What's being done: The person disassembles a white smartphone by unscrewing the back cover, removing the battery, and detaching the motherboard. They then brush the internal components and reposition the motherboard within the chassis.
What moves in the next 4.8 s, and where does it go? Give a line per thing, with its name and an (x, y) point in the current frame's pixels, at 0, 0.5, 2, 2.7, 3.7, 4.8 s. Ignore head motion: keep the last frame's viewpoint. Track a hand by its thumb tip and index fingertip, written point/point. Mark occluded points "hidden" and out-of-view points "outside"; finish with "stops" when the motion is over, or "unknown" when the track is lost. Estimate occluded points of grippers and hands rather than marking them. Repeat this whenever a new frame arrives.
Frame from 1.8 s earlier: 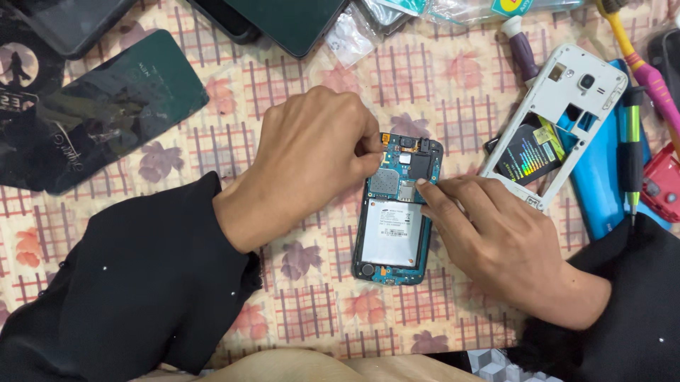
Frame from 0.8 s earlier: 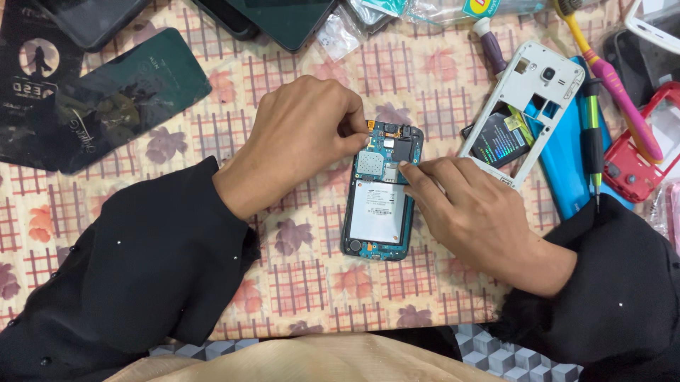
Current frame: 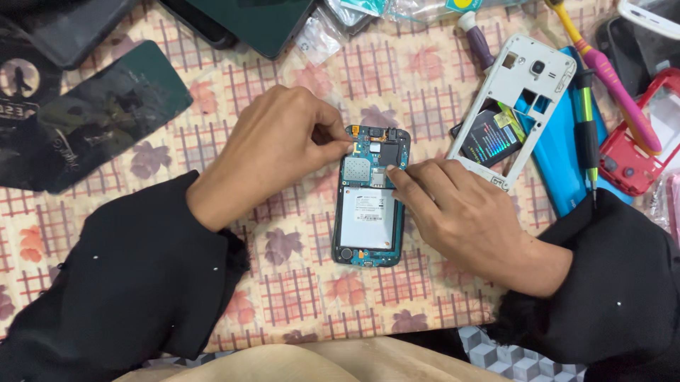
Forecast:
left hand: (340, 146)/(340, 136) (348, 147)/(341, 139) (344, 149)/(327, 151) (347, 155)/(343, 142) (350, 153)/(340, 143) (349, 144)/(340, 137)

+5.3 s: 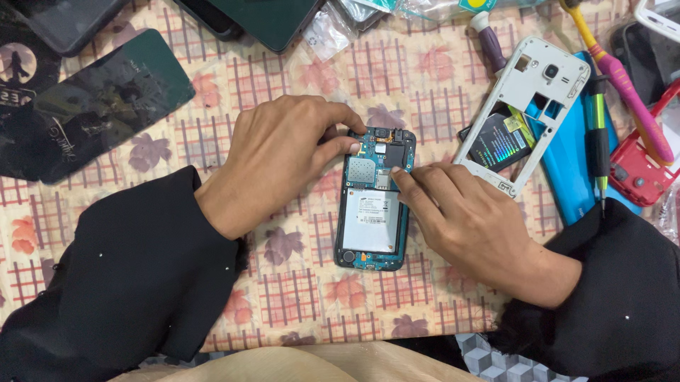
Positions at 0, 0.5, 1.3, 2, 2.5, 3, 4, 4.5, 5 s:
white phone midframe housing: (523, 116) (523, 116) (523, 116) (523, 116) (523, 116) (523, 116) (523, 116) (515, 124) (507, 135)
left hand: (352, 146)/(351, 129) (347, 142)/(351, 132) (355, 140)/(347, 137) (367, 204)/(383, 141) (371, 191)/(382, 141) (372, 184)/(373, 148) (364, 207)/(368, 160) (364, 206)/(371, 150) (359, 202)/(376, 148)
right hand: (411, 201)/(400, 168) (411, 204)/(400, 169) (419, 197)/(406, 176) (433, 205)/(416, 198) (435, 213)/(415, 204) (442, 210)/(418, 203) (440, 210)/(418, 204) (477, 187)/(478, 103) (477, 219)/(471, 118)

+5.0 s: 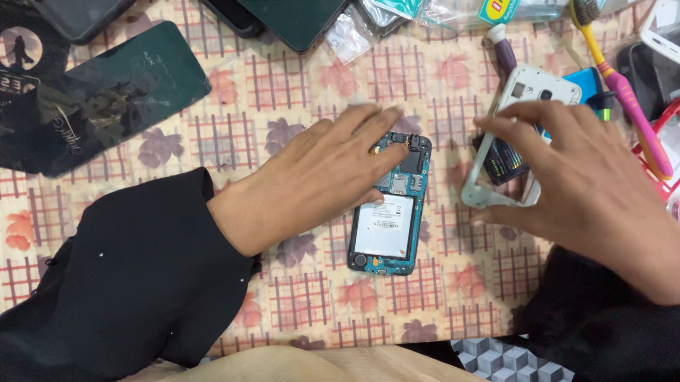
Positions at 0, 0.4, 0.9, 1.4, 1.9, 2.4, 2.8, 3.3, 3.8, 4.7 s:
white phone midframe housing: (522, 138) (537, 128) (429, 205) (417, 208) (406, 204) (479, 182) (471, 176) (464, 177) (462, 178) (455, 181)
left hand: (377, 198)/(398, 144) (374, 202)/(396, 148) (383, 201)/(412, 114) (394, 206)/(416, 121) (387, 141)/(401, 117) (378, 139)/(390, 107) (380, 144)/(384, 118) (379, 140)/(388, 118) (381, 144)/(386, 119) (385, 146)/(387, 119)
right hand: (490, 219)/(489, 120) (482, 202)/(479, 148) (413, 296)/(393, 272) (413, 312)/(394, 284) (411, 307)/(387, 284) (483, 300)/(490, 293) (491, 302)/(503, 287) (456, 284)/(484, 288) (456, 286)/(483, 291) (464, 311)/(464, 293)

